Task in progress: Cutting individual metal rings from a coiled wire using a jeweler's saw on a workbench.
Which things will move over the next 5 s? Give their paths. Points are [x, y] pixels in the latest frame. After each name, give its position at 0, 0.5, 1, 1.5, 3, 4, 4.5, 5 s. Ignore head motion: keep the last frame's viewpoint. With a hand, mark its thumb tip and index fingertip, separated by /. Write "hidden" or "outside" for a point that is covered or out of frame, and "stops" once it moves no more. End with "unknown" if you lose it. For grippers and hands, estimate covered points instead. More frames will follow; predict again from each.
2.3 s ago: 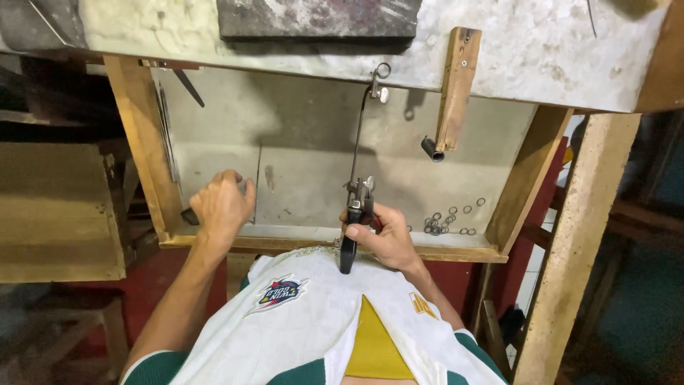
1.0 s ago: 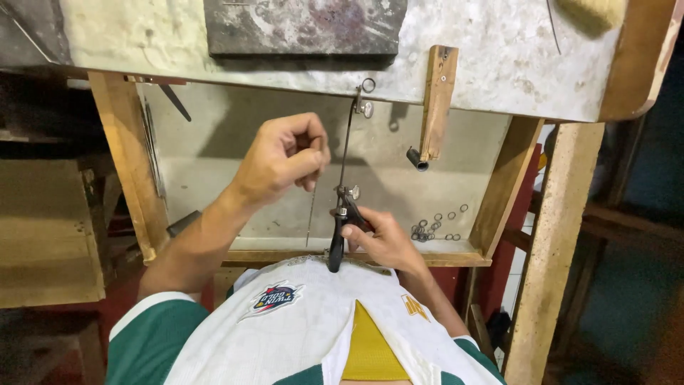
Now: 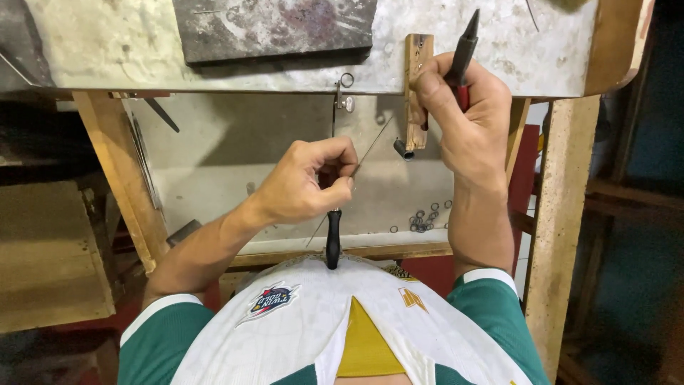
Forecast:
jeweler's saw: [333, 212] [333, 212] [333, 212] [333, 212] [333, 212] [333, 212] [339, 176] [339, 174]
red-handled pliers: [462, 62] [463, 70] [450, 72] [422, 78] [419, 139] [369, 104] stops
thin bundle of saw blades: [351, 179] [348, 183] hidden hidden hidden [208, 214] stops
single fine saw blade: [383, 130] [381, 136] [371, 153] [360, 169] [387, 183] [332, 153] stops
left hand: [346, 183]/[337, 183] [340, 191]/[333, 187] [290, 158]/[291, 158] [374, 133]/[364, 144] [391, 130]/[389, 138] [338, 123]/[341, 132] [338, 121]/[342, 130] [334, 117]/[339, 125]
right hand: [424, 73]/[419, 89] [430, 82]/[423, 95] [418, 87]/[412, 96] [397, 93]/[383, 102] [395, 158]/[387, 174] [355, 106]/[360, 96] [348, 107]/[351, 97] [350, 108]/[355, 95]

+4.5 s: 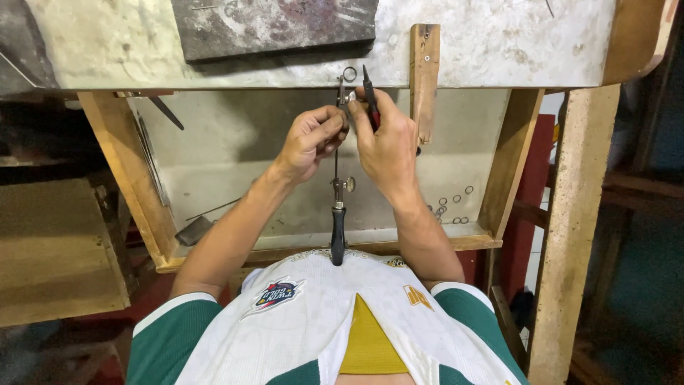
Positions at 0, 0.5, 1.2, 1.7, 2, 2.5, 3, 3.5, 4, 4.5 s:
jeweler's saw: [338, 176] [337, 174] [338, 175] [339, 175] [337, 177] [336, 230] [322, 227] [329, 224] [333, 232] [323, 216]
red-handled pliers: [371, 98] [369, 96] [361, 105] [366, 103] [366, 105] [368, 138] [375, 214] [384, 226] [384, 235] [403, 214]
single fine saw blade: [337, 150] [337, 151] [336, 151] [337, 151] [335, 151] [328, 155] [330, 202] [336, 211] [340, 223] [340, 187]
left hand: [341, 117]/[346, 126] [337, 113]/[342, 121] [337, 109]/[342, 120] [338, 109]/[342, 119] [327, 106]/[341, 113] [333, 169]/[345, 177] [311, 178]/[321, 166] [318, 185]/[325, 171] [319, 196]/[334, 180] [322, 172]/[331, 143]
right hand: [350, 102]/[354, 92] [352, 103]/[357, 90] [360, 106]/[354, 86] [352, 104]/[349, 90] [353, 103]/[349, 98] [354, 132]/[348, 130] [367, 223]/[357, 188] [381, 231]/[361, 216] [377, 241]/[365, 246] [397, 222]/[380, 201]

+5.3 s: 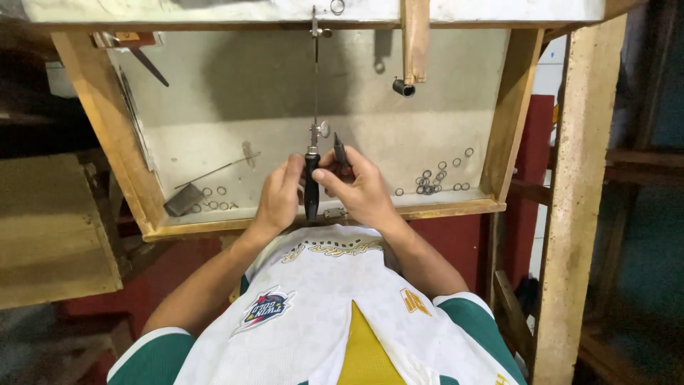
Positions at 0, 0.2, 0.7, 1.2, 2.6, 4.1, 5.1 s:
red-handled pliers: [341, 158] [357, 143] [338, 104] [347, 103] [342, 135] [352, 132] hidden
left hand: [295, 157]/[313, 172] [305, 150]/[330, 155] [305, 150]/[331, 152] [308, 149]/[330, 149] [317, 127]/[330, 158] [317, 129]/[331, 157] [320, 154]/[334, 168]
right hand: [315, 174]/[322, 164] [329, 143]/[330, 145] [309, 112]/[312, 118] [322, 109]/[319, 105] [324, 122]/[324, 118] [347, 140]/[332, 117] [483, 48]/[468, 58]

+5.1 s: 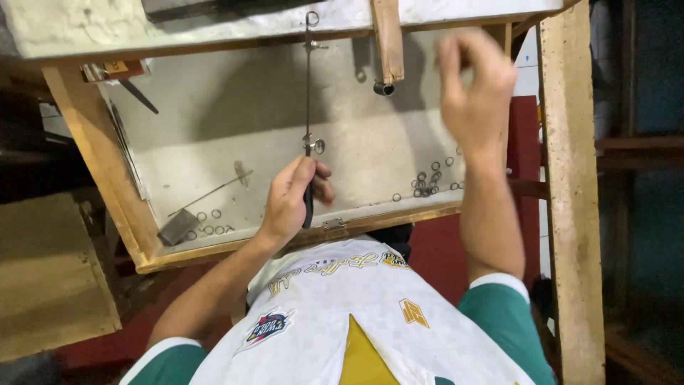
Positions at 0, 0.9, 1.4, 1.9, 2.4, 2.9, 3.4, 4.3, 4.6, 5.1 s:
jeweler's saw: [308, 128] [444, 137] [448, 146] [461, 145] [462, 98] [465, 101] [474, 108] [456, 104] [466, 104] [414, 113]
dark wire coil: [384, 89] [384, 89] [384, 89] [384, 89] [385, 90] [384, 120] [389, 130] [388, 135] [389, 121] [390, 120]
single fine saw blade: [308, 94] [450, 106] [452, 113] [453, 120] [447, 65] hidden hidden [445, 90] hidden hidden
right hand: [449, 43]/[438, 54] [413, 175]/[406, 159] [422, 174]/[415, 157] [414, 180]/[420, 166] [401, 126]/[406, 115] [405, 128]/[412, 120] [408, 137]/[411, 134] [406, 143]/[409, 143] [420, 146]/[415, 138] [409, 162]/[391, 161]

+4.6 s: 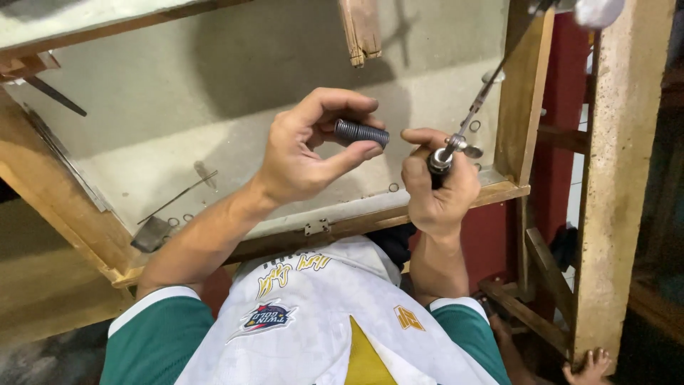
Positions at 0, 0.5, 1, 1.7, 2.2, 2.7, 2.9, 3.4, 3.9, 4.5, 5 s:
jeweler's saw: [481, 94] [405, 102] [419, 103] [417, 94] [421, 89] [417, 86] [417, 85] [419, 80] [419, 80] [388, 95] [382, 100]
dark wire coil: [361, 133] [362, 132] [358, 133] [359, 73] [363, 73] [358, 70] [358, 69] [356, 67] [356, 65] [354, 62] [353, 60]
left hand: [377, 147]/[372, 102] [376, 150]/[376, 109] [375, 152]/[372, 106] [354, 85]/[364, 58] [355, 81]/[365, 40] [355, 79]/[352, 60] [353, 78]/[350, 61] [350, 71]/[347, 64] [352, 74]/[348, 55] [354, 76]/[346, 42] [355, 74]/[346, 43]
right hand: [410, 161]/[405, 141] [396, 178]/[376, 167] [392, 182]/[380, 156] [367, 138]/[388, 109] [370, 131]/[390, 102] [368, 129]/[389, 99] [367, 128]/[388, 98] [370, 125]/[390, 97] [373, 130]/[390, 100] [365, 142]/[381, 113] [371, 157]/[379, 130]

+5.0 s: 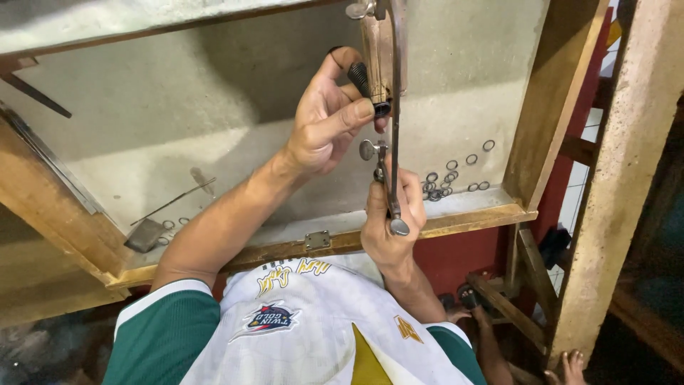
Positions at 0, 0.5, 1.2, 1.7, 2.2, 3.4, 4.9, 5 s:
jeweler's saw: [394, 128] [396, 129] [396, 128] [398, 126] [398, 132] [396, 130] [398, 125] [396, 111]
dark wire coil: [369, 91] [369, 89] [371, 87] [371, 85] [374, 85] [371, 80] stops
left hand: [370, 108]/[362, 69] [370, 109]/[363, 67] [370, 105]/[364, 62] [374, 102]/[368, 55] [374, 99]/[368, 55] [374, 97]/[369, 50] stops
right hand: [379, 185]/[390, 160] [379, 186]/[393, 160] [378, 186]/[391, 159] [379, 185]/[393, 155] [381, 188]/[392, 160] [383, 190]/[394, 161] [382, 178]/[394, 148] [381, 166]/[394, 137]

